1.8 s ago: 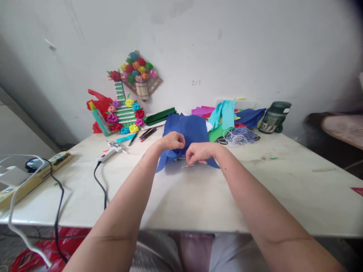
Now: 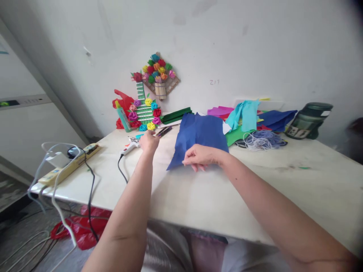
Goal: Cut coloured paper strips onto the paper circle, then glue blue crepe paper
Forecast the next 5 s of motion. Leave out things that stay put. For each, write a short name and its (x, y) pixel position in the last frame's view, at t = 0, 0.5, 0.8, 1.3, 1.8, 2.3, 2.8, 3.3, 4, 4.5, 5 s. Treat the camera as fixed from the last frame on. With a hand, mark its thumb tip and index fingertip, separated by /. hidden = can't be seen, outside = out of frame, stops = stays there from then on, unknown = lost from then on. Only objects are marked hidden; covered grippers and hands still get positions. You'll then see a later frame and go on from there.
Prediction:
white hot glue gun: (133, 144) (132, 145) (132, 144) (182, 123) (226, 125) (223, 130) (224, 130) (220, 130) (216, 136) (220, 135) (221, 134)
left hand: (157, 138)/(154, 134) (132, 151)/(126, 150) (135, 152)/(132, 151) (176, 136)/(175, 134) (202, 159)/(205, 148) (198, 170)/(211, 156) (192, 169)/(206, 157) (199, 154)/(204, 152) (201, 152)/(200, 155) (201, 147)/(198, 149) (197, 148)/(201, 151)
right hand: (184, 165)/(189, 168) (155, 160)/(154, 159) (156, 157)/(156, 158) (173, 125)/(168, 131) (213, 135)/(213, 127) (211, 141)/(211, 134) (215, 146)/(212, 136) (213, 146)/(210, 137) (212, 147)/(210, 141) (215, 149)/(211, 140) (218, 150)/(214, 141)

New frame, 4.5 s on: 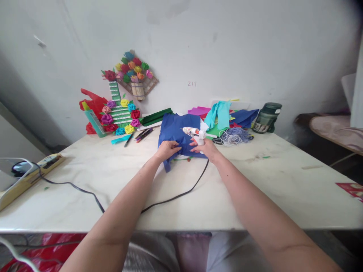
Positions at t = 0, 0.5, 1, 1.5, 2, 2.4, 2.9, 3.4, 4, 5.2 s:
white hot glue gun: (197, 134) (198, 134) (199, 135) (201, 135) (205, 140) (203, 147) (197, 147) (196, 148) (197, 147) (201, 148)
right hand: (194, 149)/(191, 140) (197, 149)/(193, 141) (199, 150)/(194, 142) (201, 148)/(198, 145) (204, 149)/(204, 152) (204, 156)/(208, 159) (197, 156)/(204, 158) (195, 157)/(202, 158) (197, 158)/(200, 159) (201, 156)/(206, 156)

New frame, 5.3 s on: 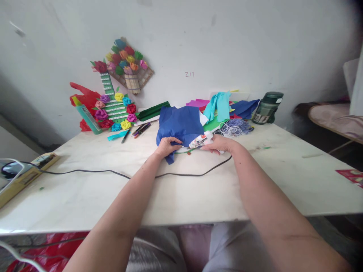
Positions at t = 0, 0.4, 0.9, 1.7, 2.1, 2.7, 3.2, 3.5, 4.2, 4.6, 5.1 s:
right hand: (202, 149)/(208, 150) (201, 148)/(205, 149) (202, 149)/(208, 147) (202, 150)/(205, 146) (200, 150)/(203, 149) (192, 150)/(195, 149) (193, 151)/(195, 149) (197, 150)/(200, 148) (198, 150)/(200, 148) (193, 151)/(198, 151) (195, 149)/(200, 149)

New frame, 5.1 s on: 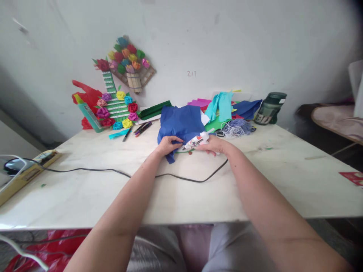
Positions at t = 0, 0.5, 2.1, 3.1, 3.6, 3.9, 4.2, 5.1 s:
blue crepe paper sheet: (180, 126) (181, 126) hidden (181, 129) (182, 132) stops
white hot glue gun: (197, 141) (200, 140) (213, 125) (213, 129) (214, 123) (206, 131) stops
right hand: (196, 149)/(201, 149) (198, 148)/(205, 148) (208, 133)/(206, 136) (208, 134)/(206, 138) (210, 127)/(205, 129) (203, 132)/(198, 135) stops

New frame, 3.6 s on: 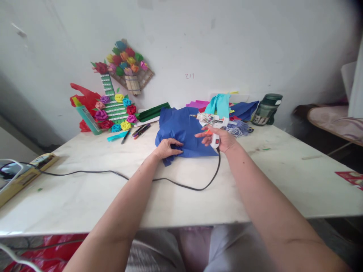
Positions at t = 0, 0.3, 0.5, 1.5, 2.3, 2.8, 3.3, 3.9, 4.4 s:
white hot glue gun: (212, 125) (204, 133) (204, 133) (203, 133) (204, 132) (204, 132) (206, 131) stops
left hand: (182, 152)/(183, 146) (182, 153)/(182, 145) (179, 154)/(179, 146) (164, 148)/(156, 150) (175, 141)/(172, 136) (186, 152)/(180, 133) (185, 150)/(176, 130) unknown
right hand: (208, 129)/(203, 130) (201, 133)/(197, 136) (201, 134)/(197, 137) (199, 135)/(196, 137) (199, 134)/(196, 137) (200, 134)/(197, 137) (202, 133)/(198, 135) stops

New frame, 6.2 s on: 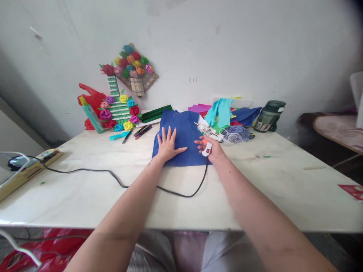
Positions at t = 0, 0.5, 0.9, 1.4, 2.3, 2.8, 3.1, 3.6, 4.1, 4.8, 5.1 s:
white hot glue gun: (208, 134) (208, 133) (209, 133) (209, 134) (208, 135) (208, 135) (208, 135) (209, 135) (204, 135) (200, 138) (200, 138)
right hand: (204, 136)/(201, 138) (203, 137)/(201, 138) (205, 141)/(202, 139) (204, 141)/(202, 139) (203, 142)/(201, 140) (203, 142)/(201, 140) (203, 142)/(201, 140) (203, 142)/(201, 140) (199, 144)/(197, 141) (195, 146)/(193, 144) (195, 146)/(192, 144)

